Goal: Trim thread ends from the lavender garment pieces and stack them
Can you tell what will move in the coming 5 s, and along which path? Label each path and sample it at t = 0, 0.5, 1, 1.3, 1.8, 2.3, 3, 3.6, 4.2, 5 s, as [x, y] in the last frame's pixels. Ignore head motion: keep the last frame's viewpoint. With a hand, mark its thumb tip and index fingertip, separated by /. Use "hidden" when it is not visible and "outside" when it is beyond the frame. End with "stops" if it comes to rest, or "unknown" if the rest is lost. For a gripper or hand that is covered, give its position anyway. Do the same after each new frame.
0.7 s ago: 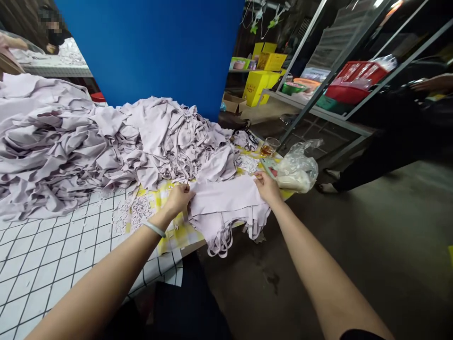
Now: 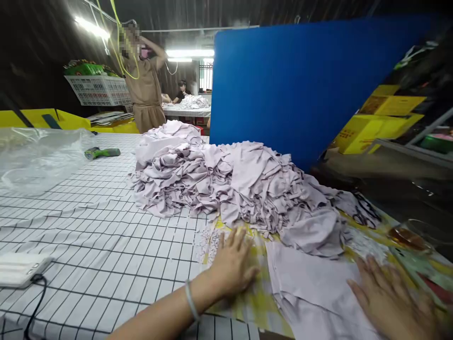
lavender strappy garment: [319, 288] [324, 295] stops
lavender strappy garment: hidden [218, 170] [157, 147] [129, 262] [128, 276] [132, 264] [148, 266] [153, 266] [152, 256] [143, 262]
left hand: [256, 264]/[251, 237] [190, 229]/[195, 222] [164, 170]/[162, 156] [129, 254]/[133, 251] [128, 251]/[133, 244] [120, 258]/[124, 251] [105, 248]/[107, 245] [129, 266]/[138, 252] [116, 264]/[123, 250] [104, 264]/[108, 258]
right hand: [334, 267]/[334, 234] [213, 168]/[214, 162] [142, 107]/[136, 111] [159, 213]/[159, 210] [160, 263]/[158, 266] [158, 263]/[161, 260] [176, 232]/[180, 227] [177, 243]/[178, 246] [182, 254]/[180, 252] [184, 259]/[181, 255]

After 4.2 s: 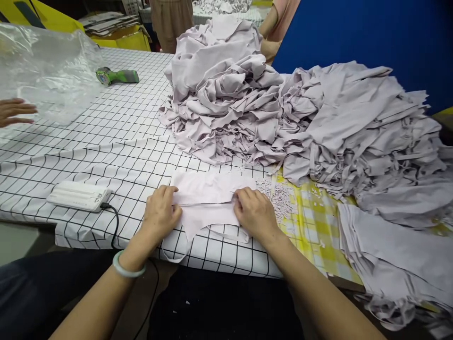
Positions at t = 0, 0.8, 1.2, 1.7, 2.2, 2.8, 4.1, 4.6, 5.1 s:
lavender strappy garment: [209, 201] [201, 205] [202, 206] [205, 209] [206, 209] [205, 213] [202, 207] [207, 212] [207, 210]
left hand: [173, 204]/[176, 192] [160, 203]/[162, 198] [154, 204]/[154, 202] [157, 212]/[163, 196] [222, 229]/[236, 232] [230, 243]/[242, 235] [243, 243]/[244, 247] [283, 246]/[284, 254] [267, 270]/[274, 273]
right hand: [243, 203]/[239, 201] [247, 208]/[243, 204] [257, 211]/[252, 204] [255, 220]/[252, 207] [245, 270]/[240, 273] [268, 311]/[261, 308] [274, 252]/[263, 246] [295, 234]/[285, 242] [283, 229]/[273, 233]

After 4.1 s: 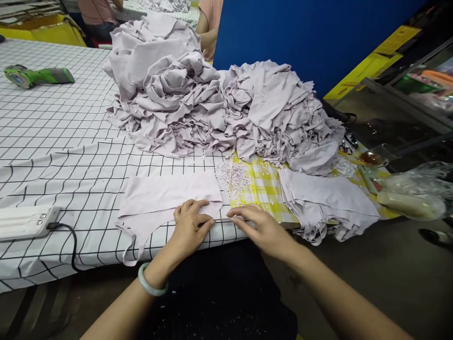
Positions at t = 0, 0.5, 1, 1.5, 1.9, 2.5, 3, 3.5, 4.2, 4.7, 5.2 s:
left hand: [212, 221]/[214, 224] [237, 210]/[240, 216] [232, 234]/[237, 235] [213, 222]/[220, 217] [195, 203]/[202, 202] [190, 200]/[194, 200] [189, 197]/[192, 202] [189, 198]/[193, 203] [191, 197]/[193, 203] [195, 208]/[199, 197] [136, 259]/[132, 259]
right hand: [233, 218]/[226, 216] [242, 197]/[239, 207] [233, 196]/[228, 202] [227, 198]/[221, 203] [207, 205]/[206, 213] [199, 193]/[199, 199] [193, 195]/[191, 203] [195, 196]/[193, 201] [193, 198]/[193, 205] [207, 239]/[204, 252] [198, 266]/[194, 267]

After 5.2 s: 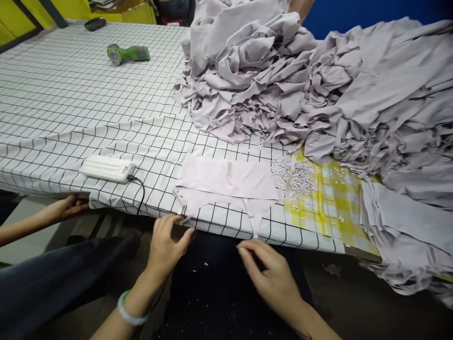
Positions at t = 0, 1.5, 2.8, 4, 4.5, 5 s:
lavender strappy garment: [226, 184] [223, 191] [227, 196] [226, 192] [226, 192] [223, 194]
left hand: [185, 221]/[182, 220] [206, 222]/[202, 236] [209, 213]/[213, 205] [208, 202]/[210, 205] [205, 205]/[207, 204] [187, 187]/[179, 187]
right hand: [244, 249]/[238, 249] [227, 170]/[222, 176] [222, 212]/[219, 226] [214, 204]/[212, 211] [213, 213]/[213, 227] [254, 168]/[258, 169]

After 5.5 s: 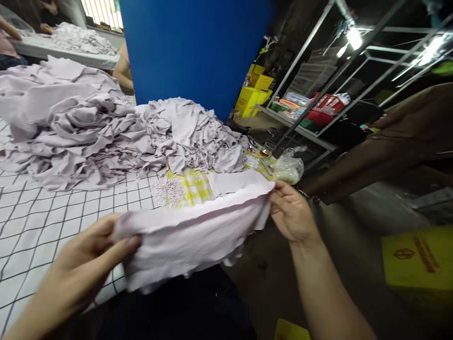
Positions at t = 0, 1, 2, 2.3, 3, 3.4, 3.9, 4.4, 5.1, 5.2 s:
lavender strappy garment: [198, 231] [241, 189] [237, 190] stops
lavender strappy garment: hidden hidden [80, 151] [68, 234] [28, 307] [46, 271] [84, 249] [88, 251] [101, 244] [101, 250]
right hand: [265, 193]/[265, 183] [250, 177]/[250, 170] [92, 169]/[82, 177] [86, 303]/[79, 311] [113, 234]/[113, 227] [74, 272]/[87, 243] [104, 231]/[107, 219] [122, 228]/[120, 228] [163, 212]/[161, 215] [161, 214]/[160, 218]

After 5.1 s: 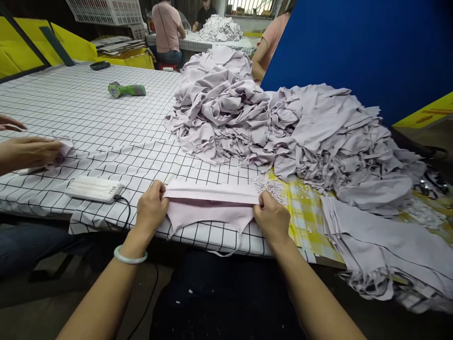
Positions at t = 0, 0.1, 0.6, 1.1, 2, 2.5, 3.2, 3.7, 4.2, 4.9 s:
lavender strappy garment: [211, 205] [209, 210] [206, 194] [206, 207] [208, 202] [206, 207] [204, 206] [201, 204] [202, 202] [201, 200]
left hand: [164, 201]/[166, 199] [162, 205]/[165, 199] [171, 190]/[169, 178] [176, 193]/[172, 186] [203, 212]/[209, 204] [241, 239]/[246, 238] [243, 236]/[246, 240] [237, 216]/[241, 212] [230, 239]/[226, 248] [216, 204]/[222, 203]
right hand: [260, 207]/[258, 209] [258, 208]/[257, 211] [249, 193]/[247, 193] [243, 192]/[243, 190] [252, 251]/[255, 250] [268, 266]/[257, 263] [265, 191]/[256, 184] [248, 186]/[240, 183] [234, 244]/[224, 239] [225, 201]/[223, 207]

